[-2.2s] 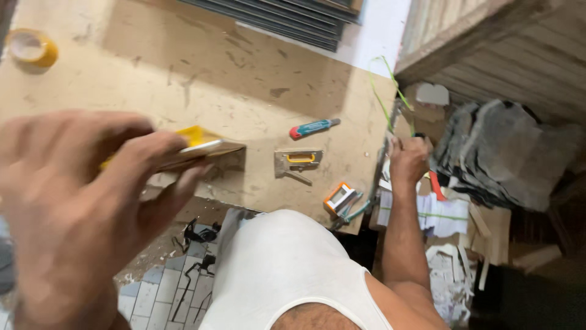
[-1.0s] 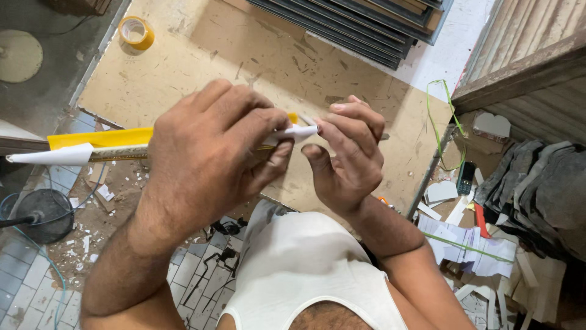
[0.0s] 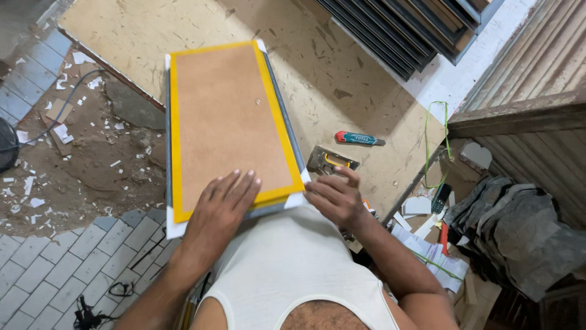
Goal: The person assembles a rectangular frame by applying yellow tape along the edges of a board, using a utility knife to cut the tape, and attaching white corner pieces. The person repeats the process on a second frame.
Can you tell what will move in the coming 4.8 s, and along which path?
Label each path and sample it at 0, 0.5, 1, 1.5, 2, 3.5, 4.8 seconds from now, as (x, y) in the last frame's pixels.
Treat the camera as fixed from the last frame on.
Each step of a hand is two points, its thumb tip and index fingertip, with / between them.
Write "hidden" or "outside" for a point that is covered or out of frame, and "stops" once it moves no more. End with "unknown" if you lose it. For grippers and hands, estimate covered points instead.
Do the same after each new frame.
yellow-taped picture frame with black and gold calligraphy front: (229, 133) (215, 104) (220, 116) (222, 123) (219, 112) (565, 159) (493, 121)
metal staple gun with yellow handle: (331, 162) (331, 162) (325, 178) (307, 183) (320, 175) (330, 173) (330, 173)
white corner piece: (299, 195) (293, 166) (295, 170) (295, 170) (295, 170) hidden hidden
left hand: (237, 208)/(252, 180) (278, 189)/(291, 155) (292, 181)/(290, 168) (293, 181)/(291, 169) (273, 201)/(277, 160) unknown
right hand: (310, 194)/(309, 195) (297, 175)/(291, 166) (322, 189)/(332, 182) (297, 186)/(311, 188) (308, 180)/(325, 177) (584, 172)/(544, 182) (504, 3)/(493, 14)

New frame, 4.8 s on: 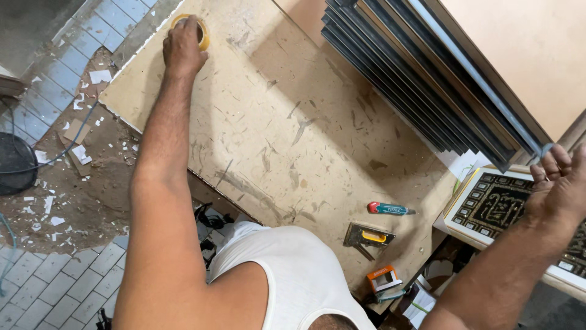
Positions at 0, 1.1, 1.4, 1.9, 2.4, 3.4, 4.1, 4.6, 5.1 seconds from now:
gray-edged frame with brown backing board: (522, 55) (435, 76) (293, 135) (235, 182) (253, 199) stops
roll of yellow tape: (190, 33) (181, 160) (176, 219) (218, 285) (275, 290) (295, 301) (306, 315) (307, 310) (306, 308)
left hand: (214, 52)/(198, 2) (195, 163)/(182, 154) (189, 220)/(174, 213) (230, 283)/(215, 277) (287, 288)/(276, 280) (319, 314)/(300, 325) (332, 326)/outside (327, 317)/(314, 323) (326, 316)/(315, 321)
right hand: (582, 151)/(568, 154) (426, 139)/(431, 151) (346, 206)/(348, 195) (288, 241)/(284, 238) (282, 287)/(281, 273) (313, 309)/(315, 293) (324, 321)/(333, 316) (316, 327)/(334, 326) (314, 323)/(331, 323)

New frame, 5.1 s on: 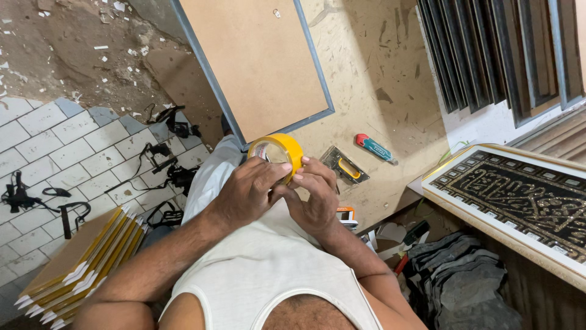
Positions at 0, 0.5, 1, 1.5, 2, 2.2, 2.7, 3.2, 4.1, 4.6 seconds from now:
roll of yellow tape: (276, 159) (274, 159) (272, 164) (276, 170) (280, 179) (280, 182) (279, 187) (280, 185) (266, 183) (226, 162)
left hand: (291, 186)/(284, 167) (295, 189)/(284, 165) (291, 193)/(283, 164) (291, 210)/(273, 175) (289, 211)/(284, 210) (283, 215)/(285, 217) (289, 218)/(282, 221) (295, 220)/(290, 198) (282, 186)/(276, 178) (242, 164)/(238, 158)
right hand: (276, 187)/(302, 178) (280, 187)/(310, 169) (293, 178)/(296, 173) (297, 192)/(314, 171) (299, 204)/(311, 199) (299, 206)/(310, 205) (305, 210)/(313, 207) (301, 213)/(307, 215) (281, 186)/(289, 176) (328, 117)/(331, 117)

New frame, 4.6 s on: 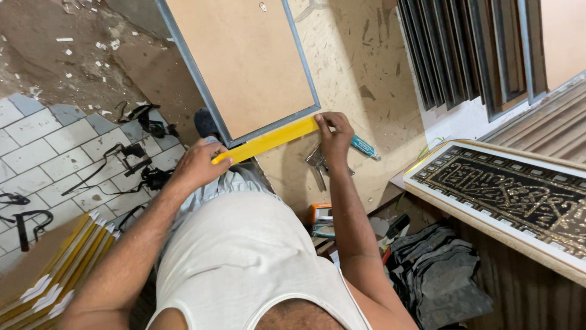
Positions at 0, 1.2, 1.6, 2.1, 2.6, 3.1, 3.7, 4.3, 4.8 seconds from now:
roll of yellow tape: (212, 158) (211, 146) (214, 145) (216, 143) (209, 144) (208, 145) (194, 134) (211, 111) (213, 118)
teal and red utility knife: (363, 147) (363, 147) (363, 147) (354, 141) (289, 127) (247, 152) (263, 92) (268, 73) (268, 73)
left hand: (230, 160)/(225, 154) (226, 138)/(223, 143) (228, 137)/(225, 143) (229, 137)/(226, 140) (225, 137)/(220, 139) (219, 135)/(220, 136) (210, 132)/(201, 122) (242, 137)/(231, 113) (233, 143)/(231, 123)
right hand: (318, 112)/(320, 111) (303, 95)/(315, 89) (229, 169)/(230, 124) (353, 122)/(367, 132) (275, 133)/(281, 121) (237, 163)/(240, 143) (245, 102)/(254, 83) (260, 124)/(243, 111) (266, 123)/(259, 108)

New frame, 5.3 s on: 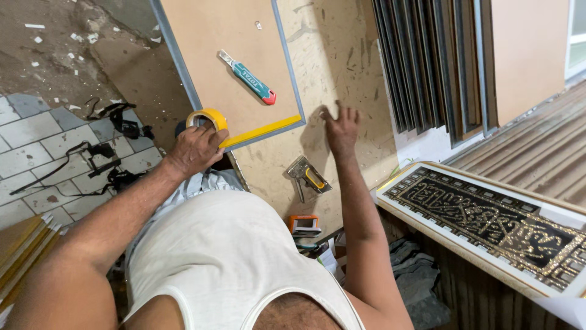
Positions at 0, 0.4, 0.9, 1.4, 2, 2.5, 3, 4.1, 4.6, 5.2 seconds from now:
gray-edged frame with brown backing board: (229, 50) (227, 29) (241, 47) stops
roll of yellow tape: (207, 126) (240, 131) (230, 83) (160, 0) outside outside outside outside outside outside
teal and red utility knife: (249, 79) (249, 79) (249, 79) (249, 79) (249, 79) (249, 79) (249, 79) (249, 79) (249, 79) outside
left hand: (222, 150)/(226, 131) (254, 150)/(256, 132) (230, 99)/(251, 94) (158, 23)/(181, 25) outside outside outside outside outside outside
right hand: (316, 110)/(314, 98) (271, 140)/(280, 123) (237, 106)/(249, 98) (231, 137)/(233, 138) (252, 154)/(253, 158) (250, 150)/(252, 154) (249, 148)/(250, 153) (119, 1)/outside (256, 104)/(283, 104) outside

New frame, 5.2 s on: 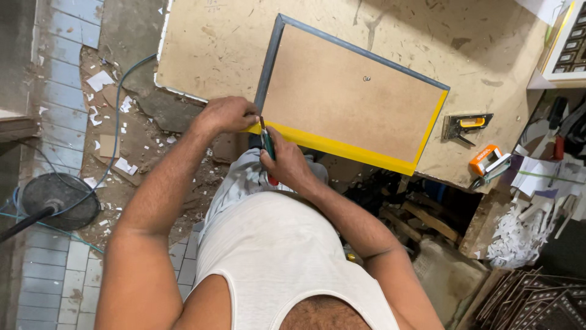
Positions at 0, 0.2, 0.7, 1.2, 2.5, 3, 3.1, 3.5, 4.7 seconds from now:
gray-edged frame with brown backing board: (348, 99) (348, 99) (348, 99) (348, 99) (348, 99) (348, 99) (348, 99) (360, 100) (331, 98)
roll of yellow tape: (245, 121) (246, 121) (235, 119) (241, 98) (276, 111) (271, 111) (273, 111) (272, 118) (252, 143)
teal and red utility knife: (267, 147) (265, 144) (316, 102) (329, 89) stops
left hand: (257, 121)/(255, 116) (256, 121)/(254, 115) (244, 121)/(242, 115) (260, 125)/(250, 98) (285, 137)/(290, 115) (282, 137)/(286, 112) (283, 137)/(287, 112) (288, 117)/(274, 101) (264, 133)/(257, 133)
right hand: (262, 152)/(269, 125) (258, 149)/(265, 124) (303, 117)/(316, 96) (274, 132)/(269, 118) (311, 142)/(309, 123) (417, 171)/(425, 160) (440, 174)/(445, 167) (384, 150)/(400, 135) (285, 26)/(288, 22)

